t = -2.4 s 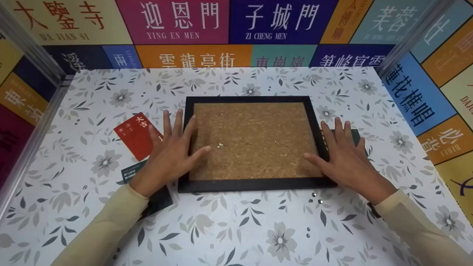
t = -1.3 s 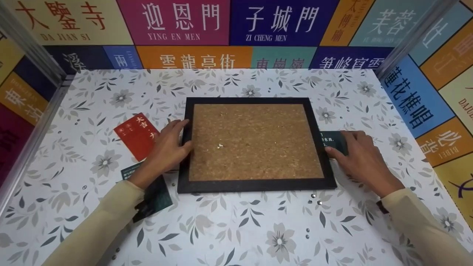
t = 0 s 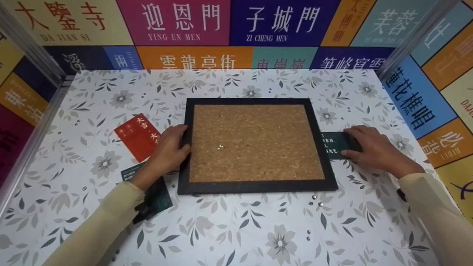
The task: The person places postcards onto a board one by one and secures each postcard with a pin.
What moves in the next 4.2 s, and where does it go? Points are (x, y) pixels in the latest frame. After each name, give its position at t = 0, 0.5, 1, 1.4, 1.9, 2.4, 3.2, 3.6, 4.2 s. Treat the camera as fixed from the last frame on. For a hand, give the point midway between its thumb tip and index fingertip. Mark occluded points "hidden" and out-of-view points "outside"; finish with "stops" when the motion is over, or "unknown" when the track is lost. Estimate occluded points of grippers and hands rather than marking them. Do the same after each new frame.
dark green postcard with four lines of white text: (341, 146) (344, 148) (351, 151) (356, 149) (356, 141) (344, 137) (322, 137) (309, 138) (294, 140)
right hand: (345, 137) (351, 142) (363, 137) (370, 135) (374, 128) (363, 126) (342, 124) (330, 125) (314, 126)

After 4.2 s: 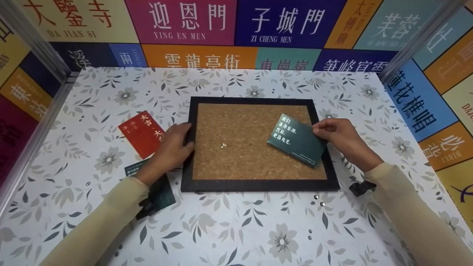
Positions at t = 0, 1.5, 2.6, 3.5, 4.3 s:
dark green postcard with four lines of white text: (297, 140) (268, 147) (257, 148) (243, 153) (234, 157)
right hand: (317, 126) (286, 131) (274, 132) (259, 135) (247, 138)

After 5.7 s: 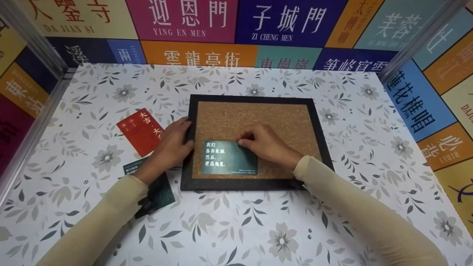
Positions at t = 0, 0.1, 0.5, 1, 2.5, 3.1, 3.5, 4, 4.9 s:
left hand: (196, 127) (196, 127) (196, 127) (197, 127) (216, 149) (218, 156) stops
right hand: (242, 139) (242, 139) (243, 139) (247, 139) (256, 140) (266, 144) (270, 148) (274, 155) (290, 164)

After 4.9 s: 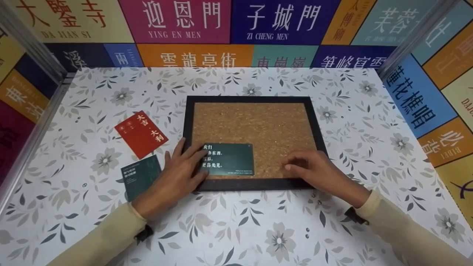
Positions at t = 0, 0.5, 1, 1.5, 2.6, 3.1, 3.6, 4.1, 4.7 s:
right hand: (287, 163) (294, 172) (301, 181) (307, 194) (315, 200) (321, 203) (320, 210) (310, 205) (302, 196)

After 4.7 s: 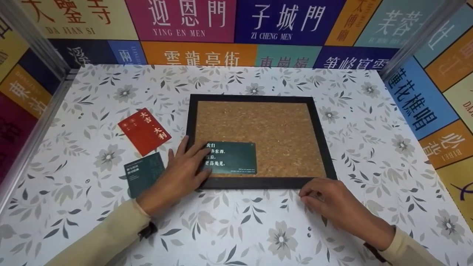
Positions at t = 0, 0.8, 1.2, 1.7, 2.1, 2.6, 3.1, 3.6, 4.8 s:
silver thumbtack: hidden (290, 184) (286, 179) (284, 174) (280, 169) (273, 163) (268, 159) (266, 154) (254, 145)
right hand: (305, 196) (295, 182) (292, 176) (289, 170) (284, 166) (276, 160) (273, 157) (271, 151) (261, 143)

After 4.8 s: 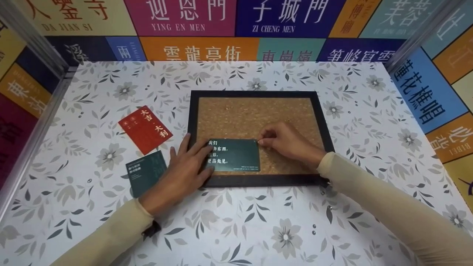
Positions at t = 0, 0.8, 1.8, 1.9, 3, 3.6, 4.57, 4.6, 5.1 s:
left hand: (218, 154) (218, 153) (218, 154) (218, 154) (218, 153) (218, 154) (197, 148) (195, 148) (176, 152)

